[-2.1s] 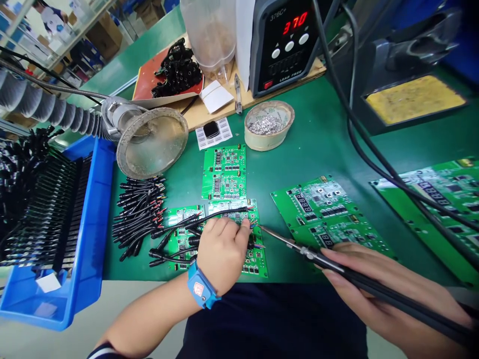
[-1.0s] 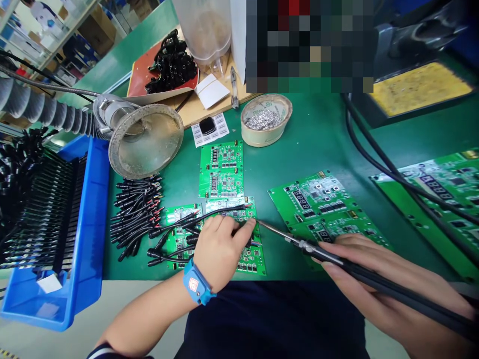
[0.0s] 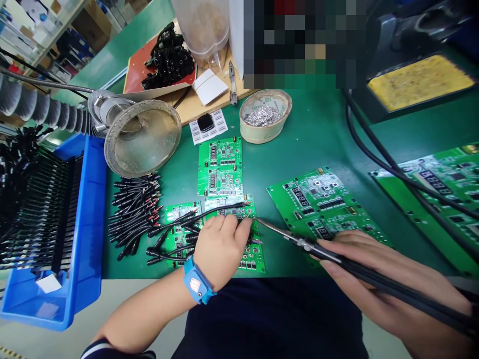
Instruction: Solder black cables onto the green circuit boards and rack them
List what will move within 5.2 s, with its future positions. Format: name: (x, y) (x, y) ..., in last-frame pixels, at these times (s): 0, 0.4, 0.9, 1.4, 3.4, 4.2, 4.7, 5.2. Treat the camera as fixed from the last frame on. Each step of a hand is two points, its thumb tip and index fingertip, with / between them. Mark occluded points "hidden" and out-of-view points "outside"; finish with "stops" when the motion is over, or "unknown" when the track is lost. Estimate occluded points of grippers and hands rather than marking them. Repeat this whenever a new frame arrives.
soldering iron: (361, 271) (368, 270) (368, 264) (368, 270) (351, 258) (364, 266) (357, 250) (379, 300)
black cable: hidden hidden hidden hidden (262, 230) (278, 232) (276, 221) (241, 264)
left hand: (242, 229)/(249, 219) (245, 232)/(250, 218) (236, 232)/(249, 218) (241, 223)/(247, 211) (272, 245)/(276, 220) (277, 245)/(284, 224) (292, 224)/(286, 223) (244, 266)/(248, 254)
right hand: (327, 257)/(318, 246) (343, 261)/(337, 247) (335, 256)/(335, 243) (334, 258)/(330, 244) (304, 240)/(309, 217) (304, 245)/(301, 220) (291, 223)/(320, 214) (354, 290)/(346, 274)

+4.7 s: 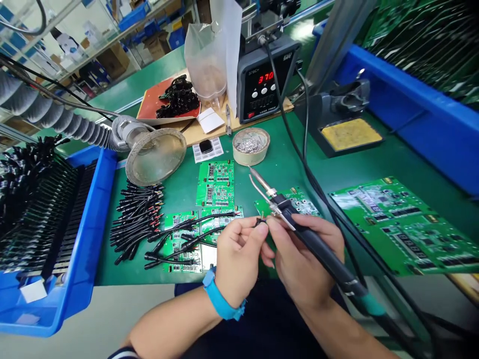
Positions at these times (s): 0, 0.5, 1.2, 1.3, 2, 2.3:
soldering iron: (314, 244) (339, 292) (336, 304) (336, 304) (337, 308) (337, 309)
black cable: (260, 223) (233, 266) (233, 270) stops
left hand: (269, 223)/(267, 226) (235, 266)/(239, 258) (240, 269)/(242, 261) stops
right hand: (271, 226)/(290, 218) (323, 287)/(314, 271) (326, 304)/(315, 286) (325, 304)/(315, 287) unknown

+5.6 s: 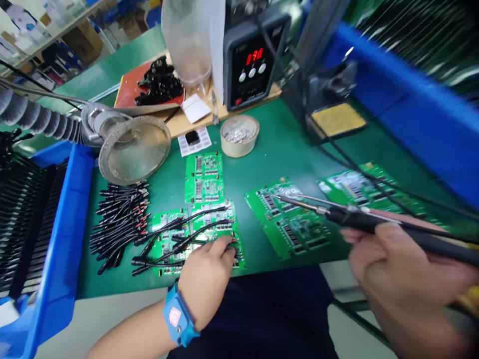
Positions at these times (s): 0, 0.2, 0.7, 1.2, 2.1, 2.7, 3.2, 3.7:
soldering iron: (374, 223) (453, 168) (404, 116) (372, 82) stops
green circuit board with cables: (216, 234) (216, 234) (237, 248) (238, 248) (234, 267) (231, 266) (239, 285) (239, 285)
green circuit board with cables: (168, 241) (168, 241) (168, 241) (168, 241) (168, 241) (168, 241) (173, 239) (187, 266)
left hand: (230, 257)/(233, 253) (226, 256)/(233, 256) (268, 279)/(271, 264) (232, 248)/(229, 219) (231, 260)/(233, 224) (229, 228)/(225, 213) (191, 219)/(192, 210) (174, 251)/(181, 236)
right hand: (369, 219)/(365, 221) (426, 154)/(418, 163) unknown

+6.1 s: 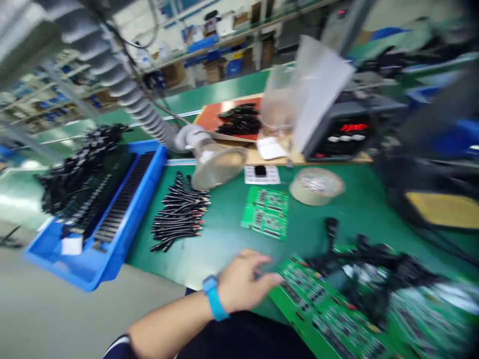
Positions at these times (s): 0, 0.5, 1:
green circuit board with cables: (303, 291) (253, 292) (197, 293)

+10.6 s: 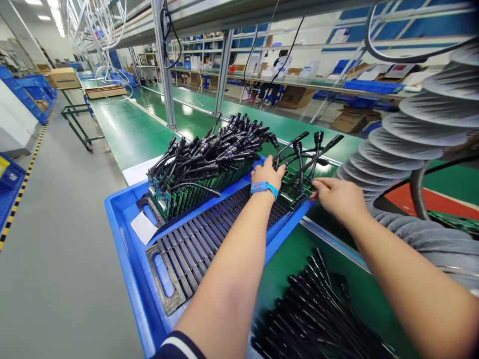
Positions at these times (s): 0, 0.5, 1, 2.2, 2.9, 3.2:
green circuit board with cables: (294, 186) (297, 186) (292, 180) (320, 169) stops
left hand: (285, 166)/(270, 157) (296, 170)/(271, 155) (279, 181)/(260, 167) unknown

